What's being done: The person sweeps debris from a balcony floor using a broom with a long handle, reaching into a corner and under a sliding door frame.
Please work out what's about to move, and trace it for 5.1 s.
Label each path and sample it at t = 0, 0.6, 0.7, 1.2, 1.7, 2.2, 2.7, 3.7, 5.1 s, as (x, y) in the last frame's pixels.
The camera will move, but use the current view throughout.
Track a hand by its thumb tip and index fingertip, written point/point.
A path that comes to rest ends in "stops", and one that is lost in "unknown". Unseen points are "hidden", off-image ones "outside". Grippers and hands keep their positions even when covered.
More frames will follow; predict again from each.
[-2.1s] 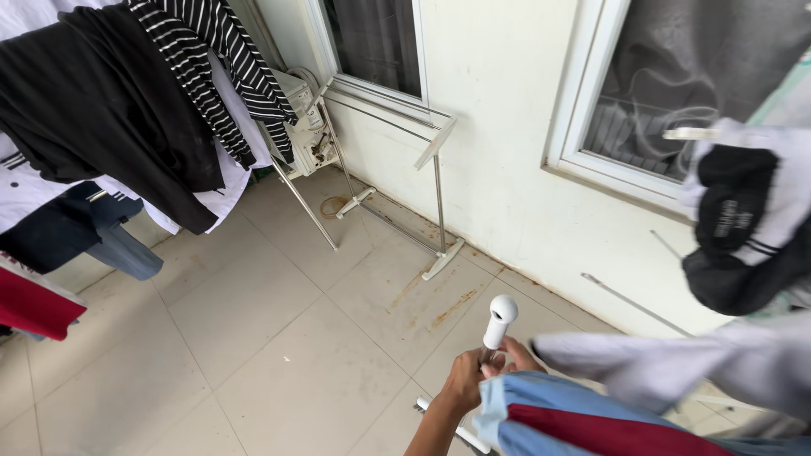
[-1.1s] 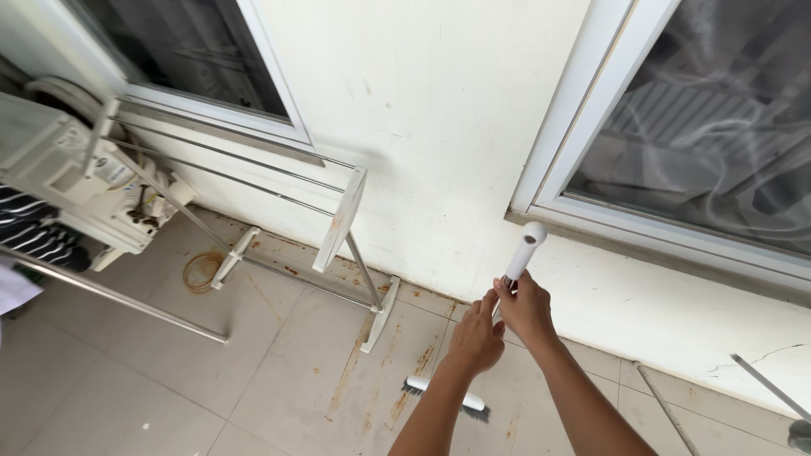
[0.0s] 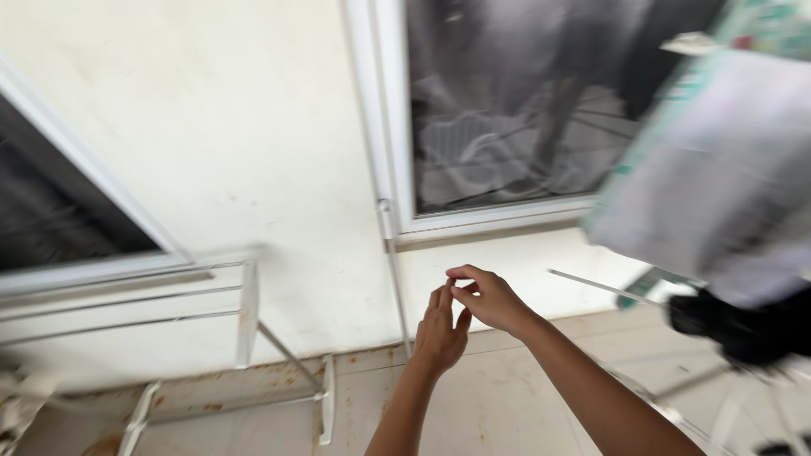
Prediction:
tripod drying rack hung with laundry: (760, 304) (760, 304) (760, 304) (760, 304) outside outside outside (390, 365) outside
left hand: (467, 311)/(452, 276) outside outside outside outside outside outside (293, 111)/(198, 72) (219, 369)/outside
right hand: (455, 290)/(449, 274) outside outside outside outside outside outside unknown

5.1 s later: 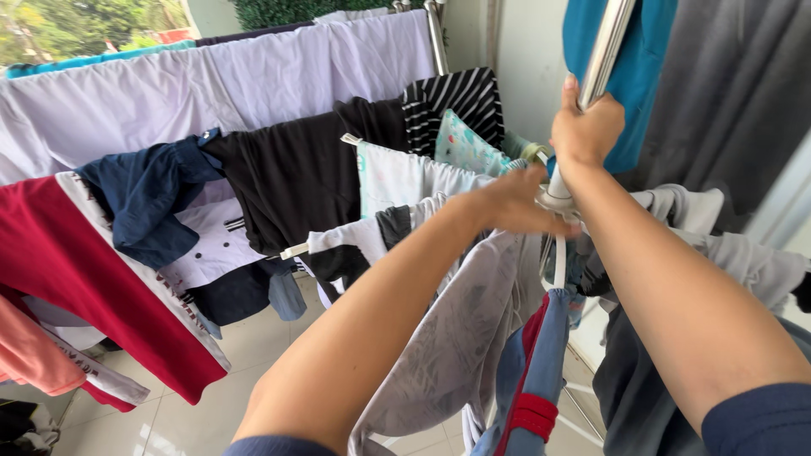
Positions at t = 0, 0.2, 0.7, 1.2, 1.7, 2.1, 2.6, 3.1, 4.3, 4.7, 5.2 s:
long-handled broom with white head and dark bristles: (649, 412) (649, 412) (649, 412) (649, 412) (649, 412) (649, 412) (649, 412) outside outside outside outside
tripod drying rack hung with laundry: (542, 253) (534, 243) (410, 359) stops
left hand: (570, 236)/(534, 178) (548, 252)/(530, 187) (511, 239)/(506, 203) (546, 263)/(538, 225) (773, 386)/(781, 357) outside outside outside outside outside outside
right hand: (569, 72)/(567, 100) (538, 77)/(547, 98) (527, 130)/(561, 109) (635, 326)/(635, 266) outside/(801, 382) outside outside outside outside outside outside

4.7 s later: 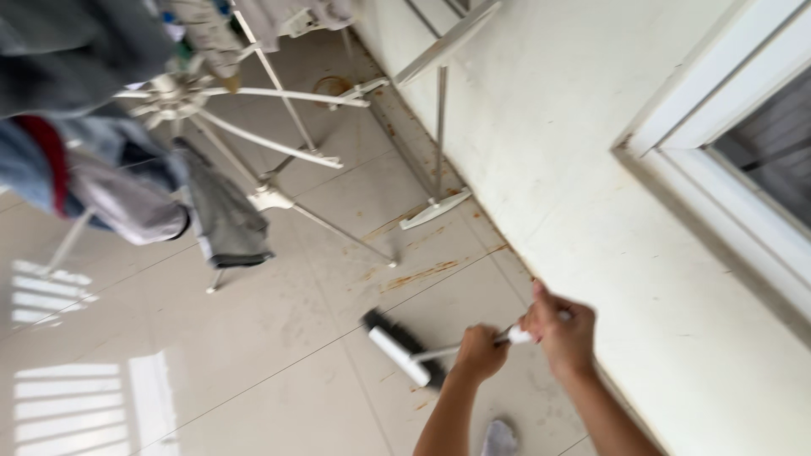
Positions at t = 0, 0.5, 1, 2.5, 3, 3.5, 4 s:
long-handled broom with white head and dark bristles: (466, 347) (476, 367) (467, 411) outside outside outside outside
left hand: (498, 345)/(494, 349) (540, 351)/(519, 373) (520, 404)/(507, 420) outside outside (642, 431)/(622, 444) outside
right hand: (532, 288)/(535, 333) (596, 374)/(595, 417) (541, 403)/(550, 450) outside outside outside outside

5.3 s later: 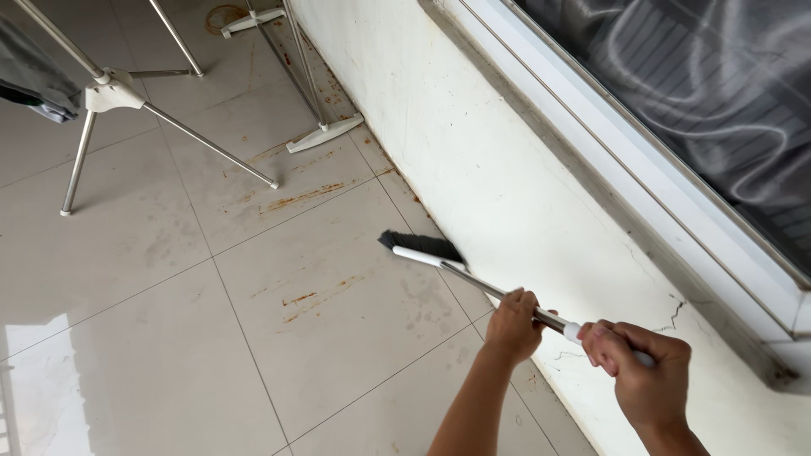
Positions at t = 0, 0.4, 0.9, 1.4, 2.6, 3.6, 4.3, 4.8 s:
long-handled broom with white head and dark bristles: (504, 298) (447, 402) outside (554, 410) outside outside outside outside
left hand: (554, 312)/(531, 314) (501, 398)/(484, 413) outside (582, 404)/(575, 398) outside outside outside outside
right hand: (604, 330)/(613, 369) (562, 391)/(573, 432) outside outside outside outside outside outside

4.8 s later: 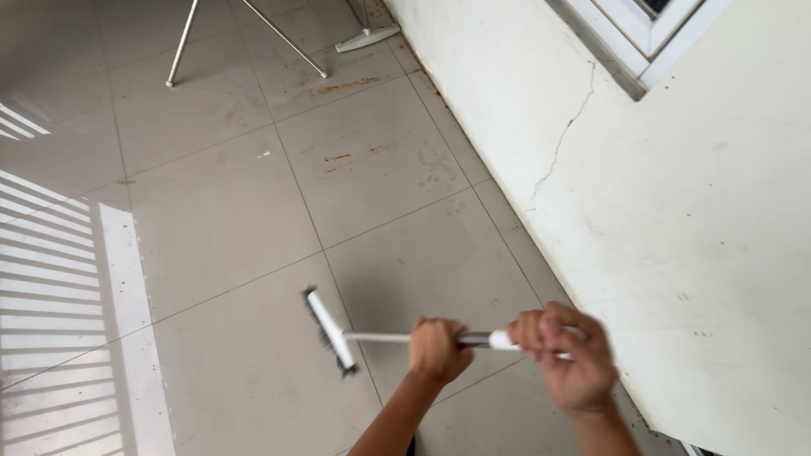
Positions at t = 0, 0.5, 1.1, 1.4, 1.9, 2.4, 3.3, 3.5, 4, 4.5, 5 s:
long-handled broom with white head and dark bristles: (424, 338) (616, 367) (462, 420) (672, 390) (463, 448) (629, 449) outside outside outside outside outside
left hand: (459, 341)/(461, 352) (665, 378)/(650, 393) (489, 423)/(490, 432) (705, 401)/(696, 413) (496, 452)/outside (664, 450)/outside outside outside outside outside outside
right hand: (553, 324)/(562, 352) (762, 386)/(769, 443) (606, 422)/outside outside outside outside outside outside outside outside outside

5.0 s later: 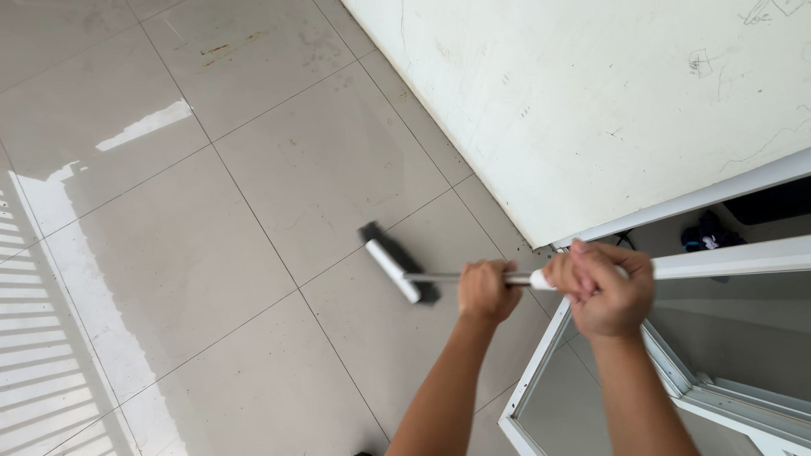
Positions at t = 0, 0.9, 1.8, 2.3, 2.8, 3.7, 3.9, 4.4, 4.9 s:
long-handled broom with white head and dark bristles: (475, 279) (519, 322) (541, 268) (296, 427) (496, 224) (218, 313) (263, 268) (424, 148) (309, 201)
left hand: (508, 279)/(506, 280) (565, 328)/(556, 339) (580, 280)/(580, 282) (348, 415)/(348, 414) (538, 236)/(531, 248) (284, 302)/(277, 320) (321, 266)/(320, 278) (480, 165)/(469, 183) (371, 206)/(361, 227)
right hand: (577, 246)/(593, 289) (624, 333)/(634, 383) (606, 270)/(608, 317) (396, 367)/(408, 393) (625, 193)/(623, 252) (283, 257)/(297, 287) (347, 199)/(356, 231) (473, 94)/(472, 141) (354, 137)/(354, 167)

